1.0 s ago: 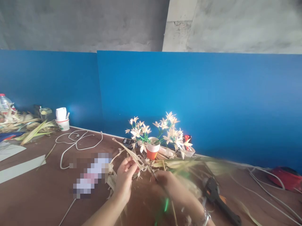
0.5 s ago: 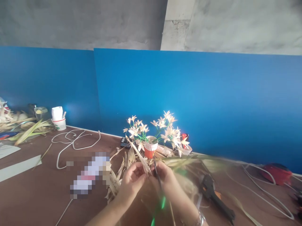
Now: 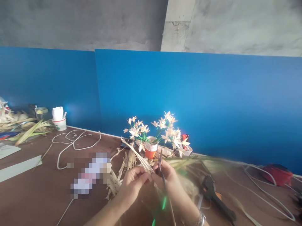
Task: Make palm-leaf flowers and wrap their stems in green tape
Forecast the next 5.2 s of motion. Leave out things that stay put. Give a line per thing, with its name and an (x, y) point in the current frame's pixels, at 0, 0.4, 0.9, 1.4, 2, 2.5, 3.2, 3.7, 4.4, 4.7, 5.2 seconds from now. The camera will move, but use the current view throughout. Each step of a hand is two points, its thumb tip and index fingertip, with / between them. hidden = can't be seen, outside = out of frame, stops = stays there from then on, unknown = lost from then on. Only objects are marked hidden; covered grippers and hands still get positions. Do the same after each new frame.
scissors: (161, 171) (160, 170) (148, 177) (147, 176) (149, 176) (149, 177) (151, 177) stops
narrow dried leaf strip: (140, 158) (136, 157) (130, 154) (129, 154) (130, 154) (131, 154) (135, 154) (137, 154) (137, 155) (133, 156) (132, 156)
left hand: (150, 173)/(150, 181) (145, 168)/(144, 175) (139, 163)/(139, 170) (140, 163)/(139, 170) (140, 163)/(140, 171) (140, 164)/(140, 171) (142, 163)/(141, 171) (143, 165)/(141, 170) (142, 164)/(140, 172) (140, 161)/(138, 167) (139, 159)/(137, 167)
right hand: (150, 176)/(155, 171) (149, 176)/(154, 173) (142, 186)/(143, 188) (141, 189)/(141, 187) (143, 184)/(144, 186) (144, 185)/(146, 186) (147, 188)/(148, 187) (150, 189)/(150, 189) (156, 190)/(155, 192) (157, 194)/(155, 195) (157, 196)/(154, 195)

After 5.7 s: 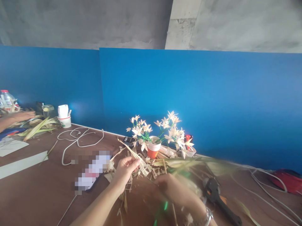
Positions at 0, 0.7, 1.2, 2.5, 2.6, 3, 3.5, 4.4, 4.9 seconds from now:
scissors: (154, 178) (155, 178) (155, 177) (156, 176) (156, 176) (155, 175) (156, 175) (168, 175) (162, 176)
narrow dried leaf strip: (135, 155) (135, 155) (134, 155) (134, 158) (134, 158) (134, 158) (134, 158) (139, 162) (137, 162)
left hand: (142, 159)/(140, 166) (141, 159)/(140, 166) (141, 159)/(140, 162) (139, 159)/(139, 158) (139, 160)/(139, 159) (140, 160)/(139, 161) (139, 160)/(139, 161) (145, 164)/(145, 166) (145, 164)/(146, 165)
right hand: (159, 197)/(155, 197) (160, 196)/(158, 198) (160, 193)/(159, 195) (159, 188)/(157, 189) (158, 188)/(156, 189) (157, 188)/(156, 188) (159, 188)/(156, 188) (162, 180)/(163, 177) (153, 177)/(156, 170)

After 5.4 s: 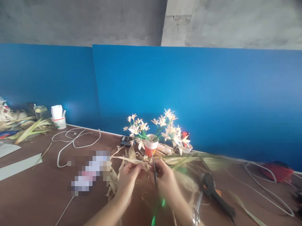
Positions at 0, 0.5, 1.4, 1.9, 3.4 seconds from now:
scissors: (155, 172) (154, 171) (167, 184) hidden (167, 182)
narrow dried leaf strip: (133, 161) (133, 162) (126, 151) stops
left hand: (143, 163)/(143, 165) (139, 163)/(140, 165) (131, 157)/(130, 163) stops
right hand: (152, 173)/(150, 167) (151, 173)/(151, 171) (177, 191)/(173, 194) unknown

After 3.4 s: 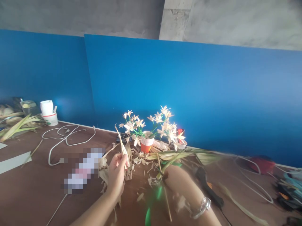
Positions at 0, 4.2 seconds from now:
left hand: (127, 155)/(126, 162) (119, 152)/(119, 147)

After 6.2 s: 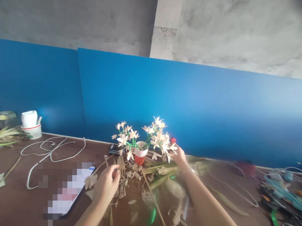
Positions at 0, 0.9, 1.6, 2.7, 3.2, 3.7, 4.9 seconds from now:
scissors: hidden (182, 155) (203, 151) (161, 193) (172, 187) (183, 181) hidden
bunch of dried pale husk leaves: hidden (172, 148) (204, 140) (161, 187) (161, 190) (166, 202) (149, 189)

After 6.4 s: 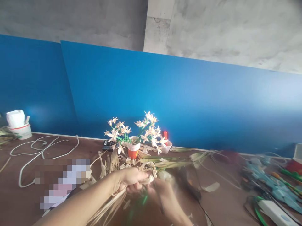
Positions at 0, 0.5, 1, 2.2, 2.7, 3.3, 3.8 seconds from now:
bunch of dried pale husk leaves: (137, 182) (137, 183) (137, 183) hidden (123, 178) (100, 166) (92, 177)
right hand: (147, 189)/(147, 192) (147, 188)/(148, 191) (149, 183)/(147, 189) (157, 185)/(149, 187) (158, 178)/(158, 177) (156, 185)/(156, 183) (156, 185)/(154, 183)

